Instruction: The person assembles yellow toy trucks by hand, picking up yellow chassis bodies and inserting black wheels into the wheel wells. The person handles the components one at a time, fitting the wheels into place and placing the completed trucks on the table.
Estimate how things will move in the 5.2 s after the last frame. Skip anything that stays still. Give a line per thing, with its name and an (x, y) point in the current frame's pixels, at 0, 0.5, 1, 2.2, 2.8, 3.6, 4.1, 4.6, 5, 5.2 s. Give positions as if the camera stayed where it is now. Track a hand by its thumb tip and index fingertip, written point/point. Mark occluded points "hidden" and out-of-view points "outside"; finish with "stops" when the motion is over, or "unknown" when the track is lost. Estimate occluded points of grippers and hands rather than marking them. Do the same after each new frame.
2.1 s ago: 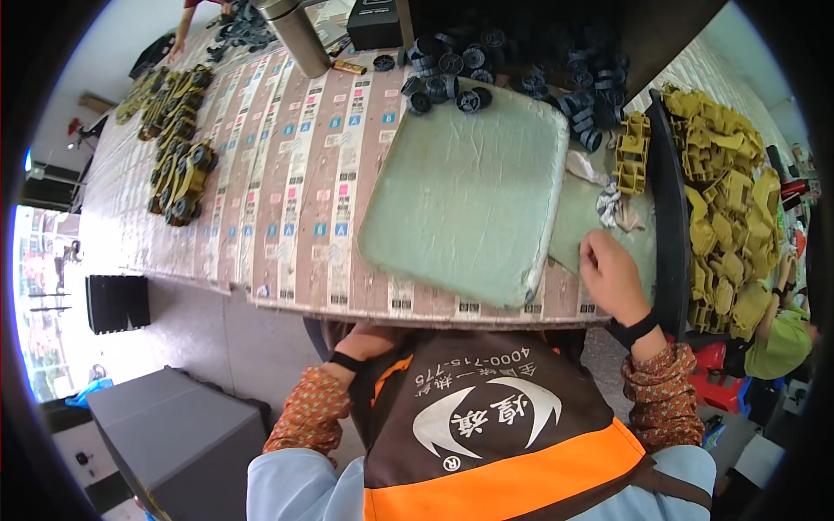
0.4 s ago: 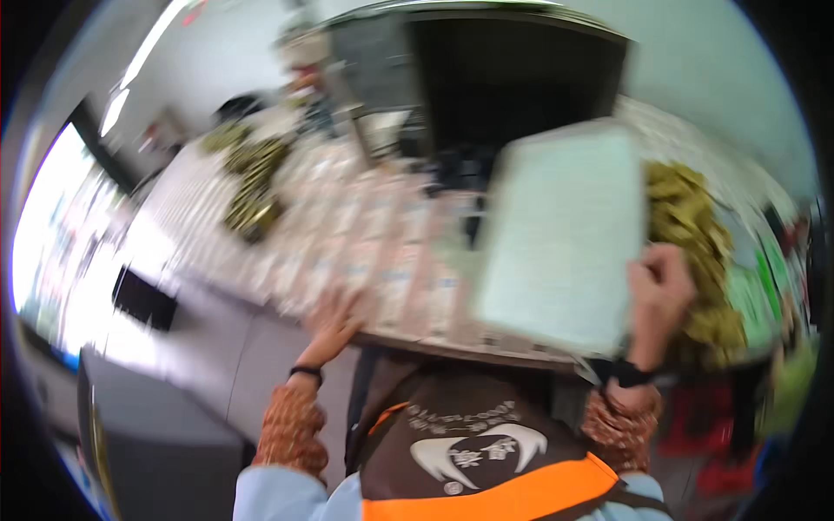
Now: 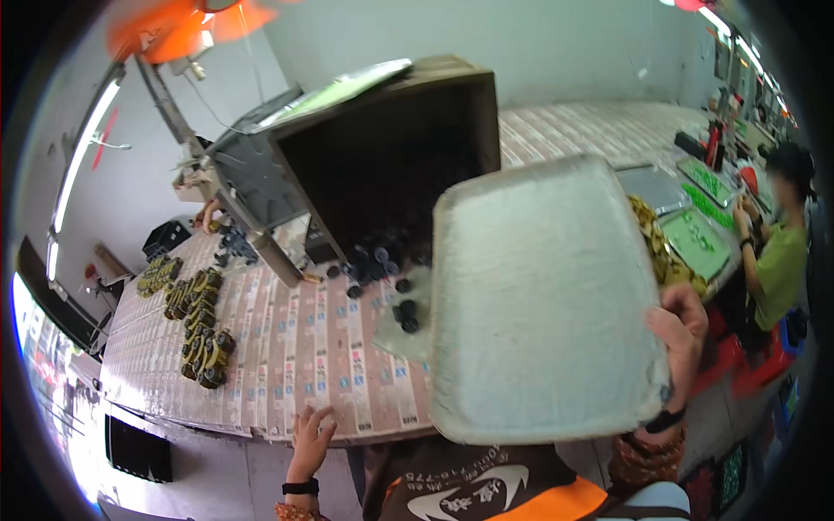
pale green rectangular tray: (545, 302) (479, 212) (355, 82) hidden hidden hidden hidden hidden hidden hidden
heap of black wheels: (384, 258) (384, 258) (384, 258) (384, 258) (430, 245) (434, 250) (414, 285) (415, 292) stops
left hand: (338, 426)/(329, 403) (370, 424)/(415, 397) (329, 444)/(357, 426) (361, 422)/(378, 411) (341, 385)/(353, 385) (344, 391)/(353, 386) (350, 395)/(358, 385) (382, 356)/(381, 336) (381, 366)/(383, 344) (370, 346)/(366, 333)
right hand: (656, 314)/(667, 313) (653, 198)/(645, 197) (449, 43)/(446, 43) (419, 126)/(426, 110) (443, 177)/(454, 156) (433, 210)/(442, 194) (413, 280)/(415, 264) (418, 368)/(415, 347) (421, 398)/(412, 364) (438, 395)/(430, 373)

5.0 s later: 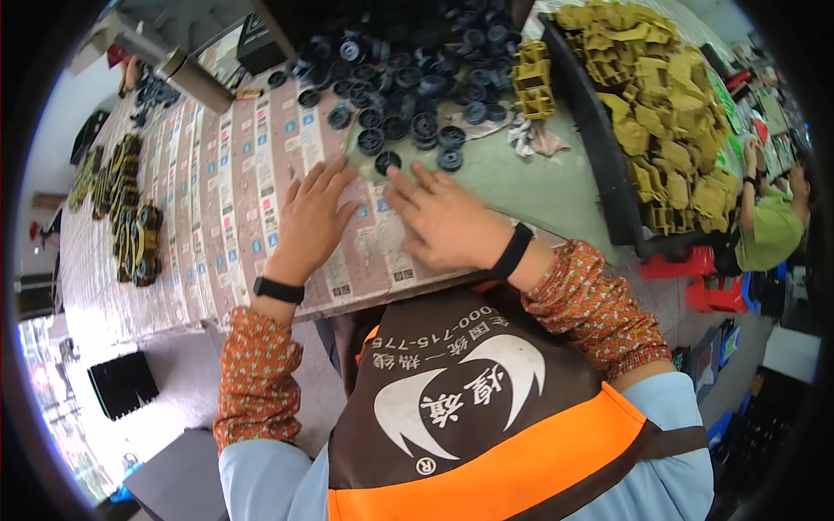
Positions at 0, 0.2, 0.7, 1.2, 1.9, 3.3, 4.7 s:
green work mat: (506, 176) (506, 176) (499, 171) (497, 178) (476, 190) stops
dark bin of yellow chassis: (645, 120) (645, 120) (643, 122) (643, 113) (642, 108) (626, 107) (626, 107)
yellow toy truck chassis: (533, 81) (533, 81) (533, 81) (533, 81) (533, 81) (332, 265) (365, 263)
black toy wheel: (450, 208) (450, 208) (450, 208) (450, 208) (450, 208) (462, 252) (376, 220)
left hand: (350, 199)/(351, 168) (332, 172)/(325, 153) (359, 145)/(335, 148) (349, 191)/(337, 196) (326, 219)/(314, 225) (307, 272)/(318, 225) (341, 250)/(348, 222)
right hand: (410, 241)/(395, 193) (443, 241)/(433, 209) (616, 197)/(631, 181) (635, 188)/(647, 170) (587, 155)/(596, 132) (457, 256)/(456, 231) (387, 211)/(358, 206)

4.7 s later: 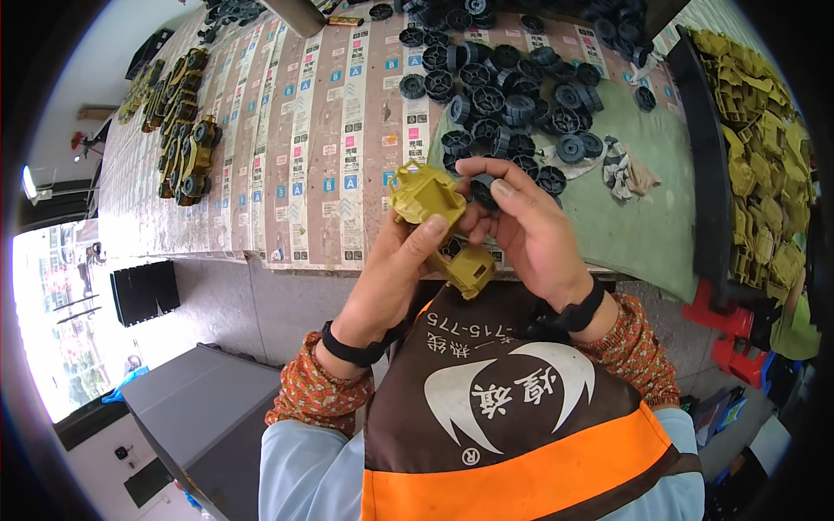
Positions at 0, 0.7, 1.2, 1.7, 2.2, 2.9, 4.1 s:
yellow toy truck chassis: (440, 228) (449, 252) (438, 255) (440, 251) (449, 254) (444, 286) (449, 295)
black toy wheel: (483, 193) (480, 198) (484, 195) (487, 197) (486, 211) (495, 247) (501, 246)
left hand: (442, 218)/(447, 185) (435, 206)/(446, 187) (408, 204)/(449, 200) (415, 205)/(449, 198) (450, 226)/(438, 193) (420, 225)/(466, 224) (426, 214)/(483, 204)
right hand: (500, 186)/(465, 170) (499, 194)/(463, 171) (498, 193)/(465, 171) (497, 198)/(465, 173) (499, 229)/(472, 173) (497, 247)/(476, 204) (487, 271)/(500, 227)

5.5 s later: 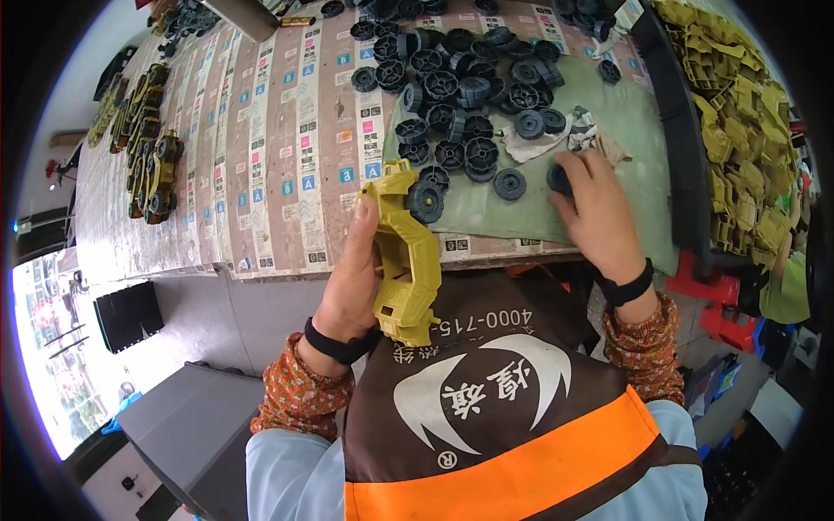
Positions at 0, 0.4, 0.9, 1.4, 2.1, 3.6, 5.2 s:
yellow toy truck chassis: (407, 254) (413, 250) (383, 217) (384, 212) (368, 199) (377, 211) (432, 257)
black toy wheel: (425, 201) (427, 192) (384, 153) (384, 148) (364, 143) hidden hidden
black toy wheel: (560, 178) (468, 230) (450, 252) (456, 246) (445, 245) hidden (403, 209)
black toy wheel: (509, 184) (509, 184) (509, 184) (509, 184) (509, 184) (509, 184) (458, 204)
left hand: (354, 198)/(413, 187) (358, 199)/(416, 192) (387, 182)/(386, 175) (390, 174)/(381, 165) (394, 175)/(339, 151) (370, 197)/(391, 174) (454, 244)/(429, 205)
right hand: (568, 191)/(562, 158) (481, 253)/(474, 203) (461, 277)/(451, 225) (467, 270)/(452, 219) (477, 317)/(438, 212) (516, 223)/(515, 186) (478, 264)/(466, 171)

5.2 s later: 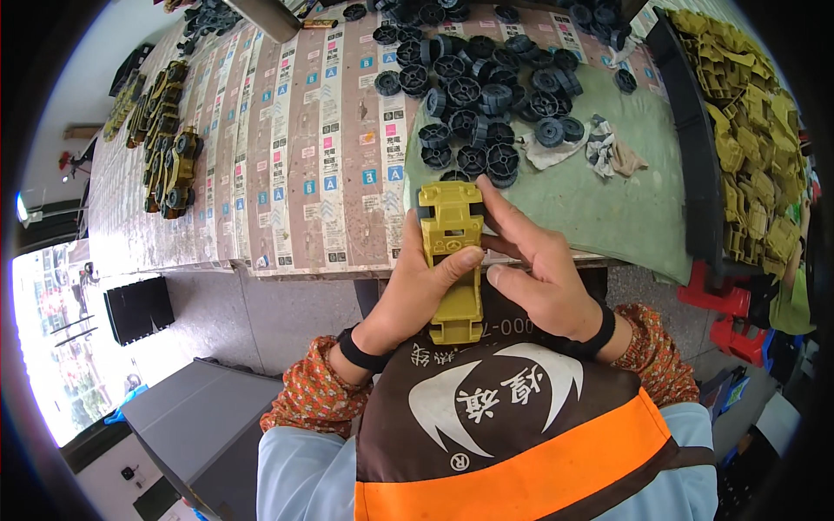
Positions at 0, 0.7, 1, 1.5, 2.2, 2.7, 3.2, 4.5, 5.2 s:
yellow toy truck chassis: (452, 260) (433, 244) (412, 218) (397, 201) (400, 204) (395, 206) (403, 205) (399, 197) (178, 175)
black toy wheel: (425, 212) (397, 182) (388, 179) (368, 174) (337, 166) (331, 168) (344, 162) (356, 151) hidden
black toy wheel: (480, 208) (455, 180) (409, 144) (387, 125) (388, 133) (380, 134) (396, 133) (405, 127) hidden
black toy wheel: (549, 132) (549, 133) (548, 129) (456, 227) (462, 222) (459, 221) (457, 222) (444, 241) hidden
left hand: (475, 248)/(450, 209) (434, 225)/(436, 202) (393, 193)/(423, 184) (381, 180)/(407, 169) (404, 185)/(399, 167) (398, 185)/(393, 167) (407, 184)/(402, 169) (400, 176)/(384, 155) (203, 191)/(193, 172)
right hand: (499, 268)/(489, 177) (548, 165)/(538, 123) (554, 142)/(549, 110) (477, 240)/(454, 202) (481, 230)/(463, 209) (477, 231)/(472, 225) (467, 239)/(469, 204) (453, 278)/(433, 203) (547, 243)/(528, 222)

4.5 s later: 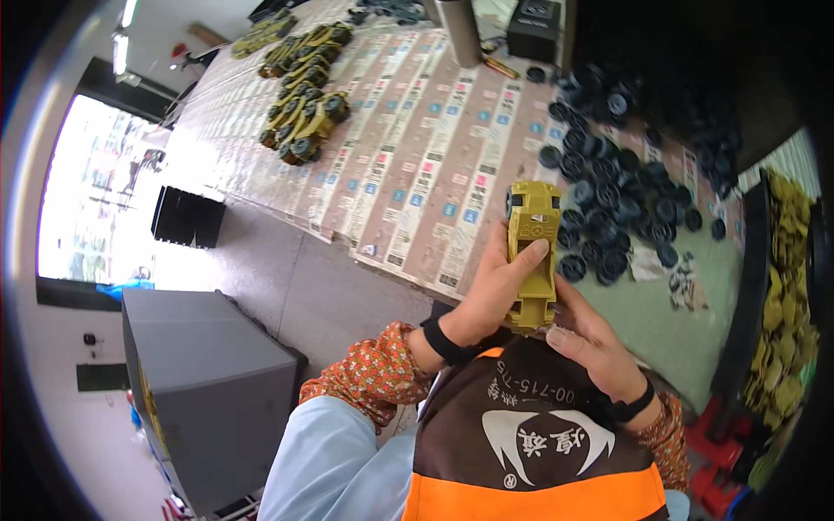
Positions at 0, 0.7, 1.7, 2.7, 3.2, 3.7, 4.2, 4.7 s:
yellow toy truck chassis: (533, 257) (317, 130) (326, 126) (345, 143) stops
bunch of yellow chassis: hidden hidden hidden hidden hidden hidden (753, 305) (704, 282)
left hand: (540, 241)/(528, 215) (330, 157)/(329, 135) (331, 148)/(324, 123) (806, 299)/(793, 238) unknown
right hand: (551, 339)/(552, 273) (621, 339)/(613, 317) (593, 341)/(593, 320) unknown

